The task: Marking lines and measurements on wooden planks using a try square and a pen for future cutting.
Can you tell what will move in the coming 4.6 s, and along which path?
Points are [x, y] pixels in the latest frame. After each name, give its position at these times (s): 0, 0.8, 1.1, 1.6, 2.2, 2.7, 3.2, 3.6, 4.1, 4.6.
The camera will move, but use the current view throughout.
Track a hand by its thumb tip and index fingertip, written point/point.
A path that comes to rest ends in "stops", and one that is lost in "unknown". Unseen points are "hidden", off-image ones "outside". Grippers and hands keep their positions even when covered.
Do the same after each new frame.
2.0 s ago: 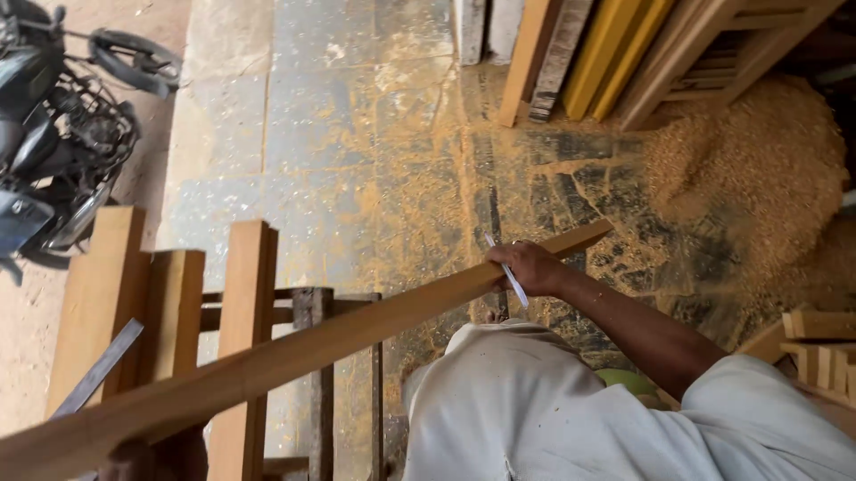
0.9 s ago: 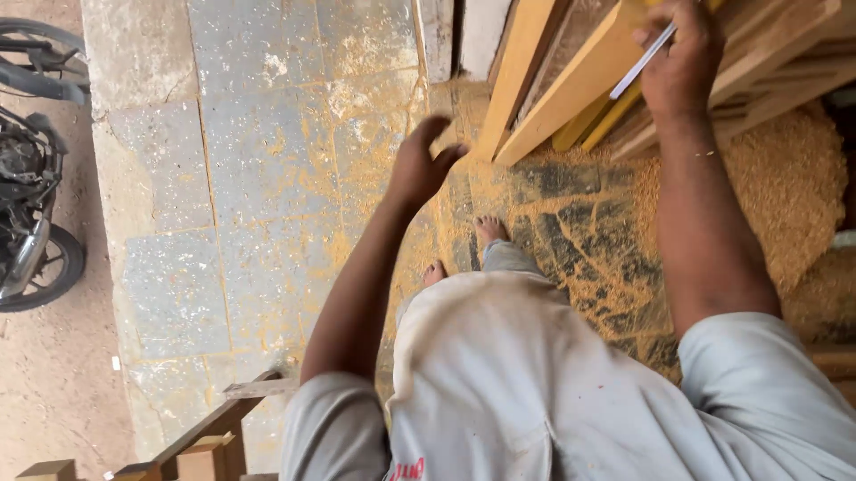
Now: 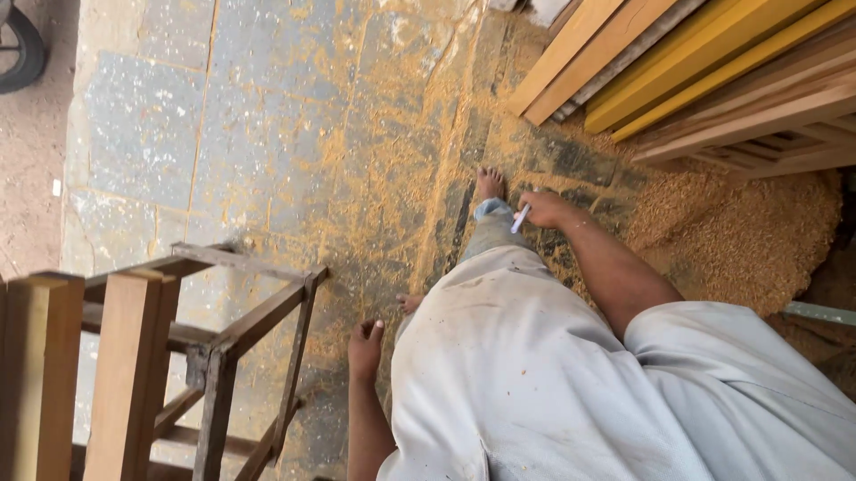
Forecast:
white ballpoint pen: [520, 219] [501, 140] [331, 165] [252, 152] [358, 129] [376, 160] [375, 194] [336, 234] [340, 234] [372, 160]
metal try square: [146, 264] [146, 264] [146, 264] [171, 231] [210, 317] [252, 283] [258, 277] [257, 285] stops
left hand: [380, 324]/[375, 323] [400, 323]/[397, 316] [339, 336]/[343, 335] [234, 340]/[232, 332] [286, 329]/[278, 304] [322, 308]/[299, 300] [329, 302]/[308, 293] stops
right hand: [517, 216]/[526, 209] [476, 130]/[486, 128] [325, 171]/[316, 158] [267, 161]/[255, 152] [334, 146]/[351, 115] [354, 173]/[365, 159] [342, 190]/[340, 176] [325, 259]/[325, 254] [318, 230]/[313, 226] [344, 174]/[360, 153]

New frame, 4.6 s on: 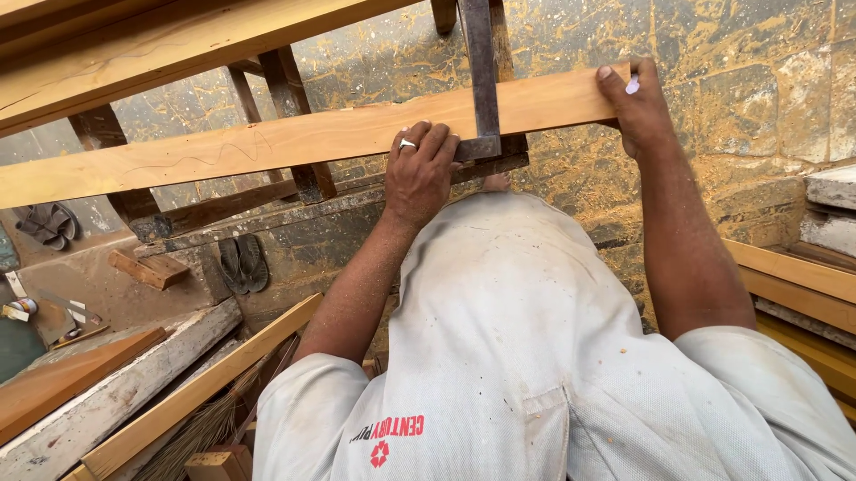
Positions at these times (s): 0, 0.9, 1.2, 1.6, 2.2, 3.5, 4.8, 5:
white ballpoint pen: [633, 86] [577, 136] [562, 126] [562, 139] [573, 113] [634, 93] [610, 94] [600, 113]
metal try square: [483, 83] [496, 88] [500, 89] [503, 92] [503, 91] [534, 86] [560, 85] [563, 82]
left hand: [459, 164]/[452, 134] [469, 173]/[463, 142] [472, 170]/[466, 137] [473, 169]/[467, 137] [473, 168]/[469, 135] [497, 166]/[497, 134] [518, 163]/[516, 130] [518, 163]/[518, 130]
right hand: [603, 68]/[619, 67] [536, 138]/[534, 133] [528, 135]/[529, 129] [530, 135]/[529, 136] [536, 108]/[537, 102] [599, 86]/[595, 79] [579, 97]/[575, 93] [573, 108]/[571, 101]

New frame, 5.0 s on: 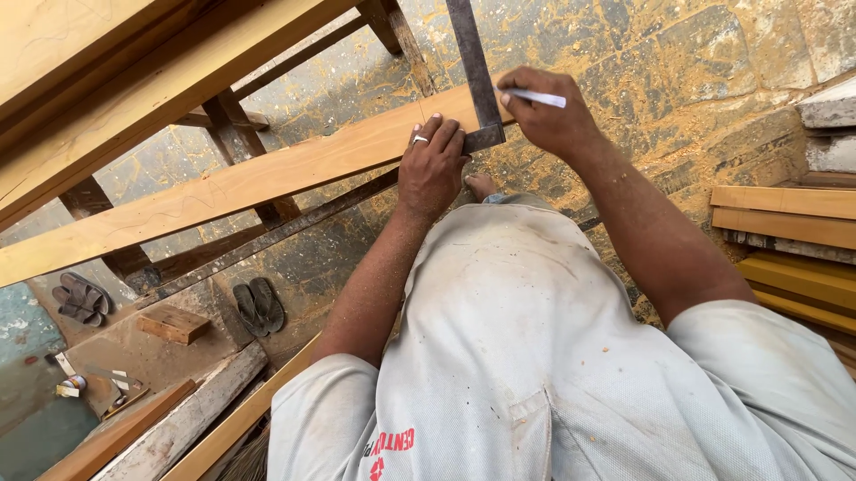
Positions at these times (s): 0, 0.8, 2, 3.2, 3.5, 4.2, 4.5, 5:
white ballpoint pen: [532, 96] [566, 88] [579, 105] [384, 146] [328, 238] [297, 228] [291, 217] [208, 206]
metal try square: [477, 75] [490, 76] [481, 93] [267, 237] [250, 210] [208, 222] [221, 206] [228, 191]
left hand: [469, 160]/[460, 127] [481, 162]/[474, 127] [464, 159]/[450, 134] [312, 270]/[315, 249] [306, 238]/[307, 230] [272, 249]/[264, 242] [282, 235]/[281, 232] [293, 225]/[293, 224]
right hand: [504, 96]/[503, 90] [533, 102]/[532, 103] [549, 76]/[545, 62] [403, 178]/[364, 133] [334, 254]/[305, 229] [309, 235]/[281, 229] [279, 217]/[272, 199] [223, 229]/[228, 222]

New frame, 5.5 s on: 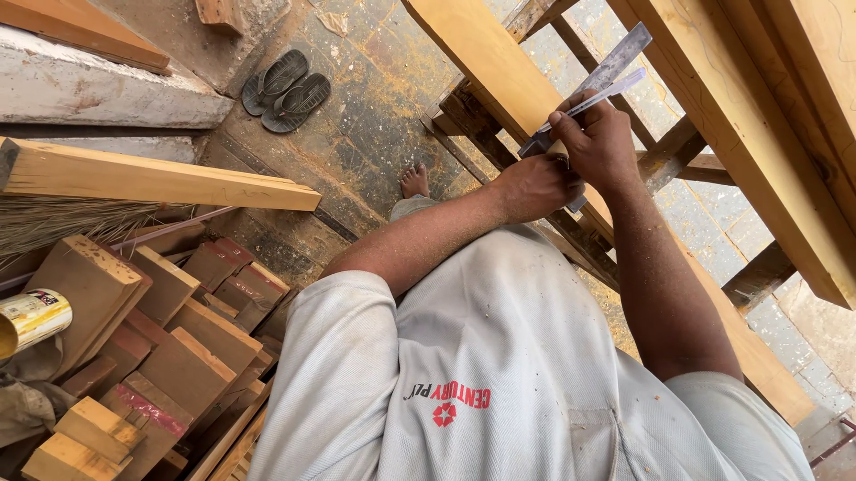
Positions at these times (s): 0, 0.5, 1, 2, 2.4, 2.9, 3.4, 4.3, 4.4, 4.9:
white ballpoint pen: [595, 98] [580, 109] [604, 105] [580, 91] [553, 123] [598, 93] [580, 79] [547, 76] [560, 72] [551, 66]
metal try square: [584, 91] [588, 84] [570, 88] [579, 82] [587, 72] [552, 77] [549, 74] [554, 58] [546, 58] [535, 58]
left hand: [567, 191]/[563, 189] [568, 190]/[565, 184] [559, 183]/[558, 174] [565, 180]/[562, 176] [564, 183]/[562, 178] [546, 171]/[550, 163] [540, 173]/[544, 166] [535, 171]/[539, 166] [531, 169]/[535, 163] [523, 166]/[531, 156]
right hand: [554, 116]/[560, 120] [548, 119]/[558, 117] [559, 115]/[567, 115] [542, 110]/[548, 111] [547, 109]/[557, 106] [554, 101]/[564, 102] [536, 94]/[543, 93] [510, 98]/[519, 94] [517, 89]/[527, 85] [509, 83]/[516, 81]

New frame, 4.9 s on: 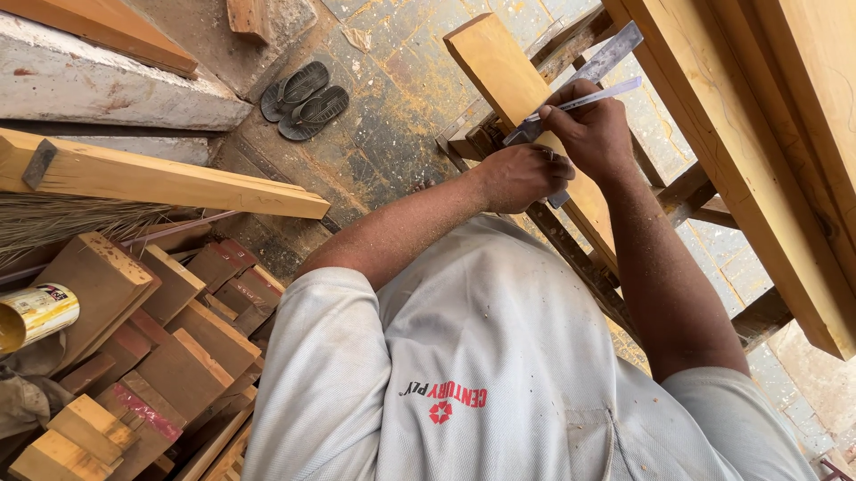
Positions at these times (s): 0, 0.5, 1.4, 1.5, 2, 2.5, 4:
white ballpoint pen: [588, 99] [583, 97] [674, 287] [678, 283] [673, 295] [756, 230] [648, 94]
metal try square: [571, 88] [571, 87] [604, 140] [611, 145] [632, 128] [623, 113] [602, 70]
long wooden plank with pencil squiggles: [610, 224] [610, 224] [629, 251] [630, 239] [635, 254] [639, 251] [599, 255]
left hand: [546, 191]/[555, 183] [545, 191]/[556, 184] [601, 223]/[606, 220] [603, 231]/[605, 230] [611, 218]/[608, 209] [593, 201]/[613, 189] [574, 169]/[588, 160]
right hand: [545, 111]/[552, 109] [542, 111]/[548, 110] [643, 309]/[674, 276] [640, 304]/[675, 273] [638, 300]/[668, 280] [735, 206]/[715, 203] [603, 93]/[617, 96]

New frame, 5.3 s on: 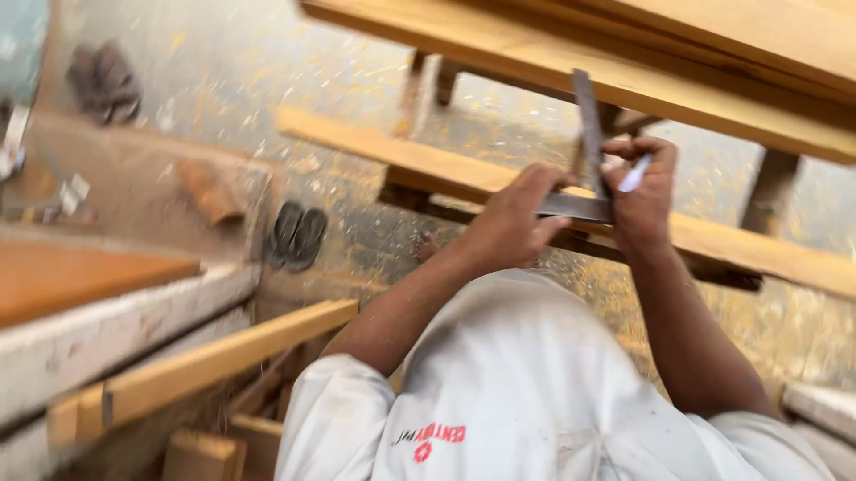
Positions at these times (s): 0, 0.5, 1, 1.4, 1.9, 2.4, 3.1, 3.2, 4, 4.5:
white ballpoint pen: [634, 175] [772, 289] [815, 347] [818, 333] [792, 312] [832, 312] [830, 314] [831, 314] [827, 348] [848, 338]
metal try square: [593, 154] [698, 223] [737, 242] [736, 239] [734, 236] [736, 242] [775, 257] [775, 257] [781, 265] [810, 317]
left hand: [567, 224]/[567, 185] [638, 275]/[648, 251] [675, 293]/[692, 272] [674, 293]/[690, 270] [671, 290]/[686, 268] [677, 296]/[691, 273] [714, 304]/[733, 279] [715, 304]/[734, 279] [724, 308]/[739, 283] [770, 332]/[759, 311]
right hand: [606, 168]/[634, 144] [745, 280]/[765, 271] [798, 333]/[810, 330] [804, 310]/[802, 304] [775, 303]/[768, 296] [819, 294]/[812, 285] [819, 298]/[816, 292] [821, 299]/[818, 292] [816, 327]/[806, 318] [810, 318]/[850, 322]

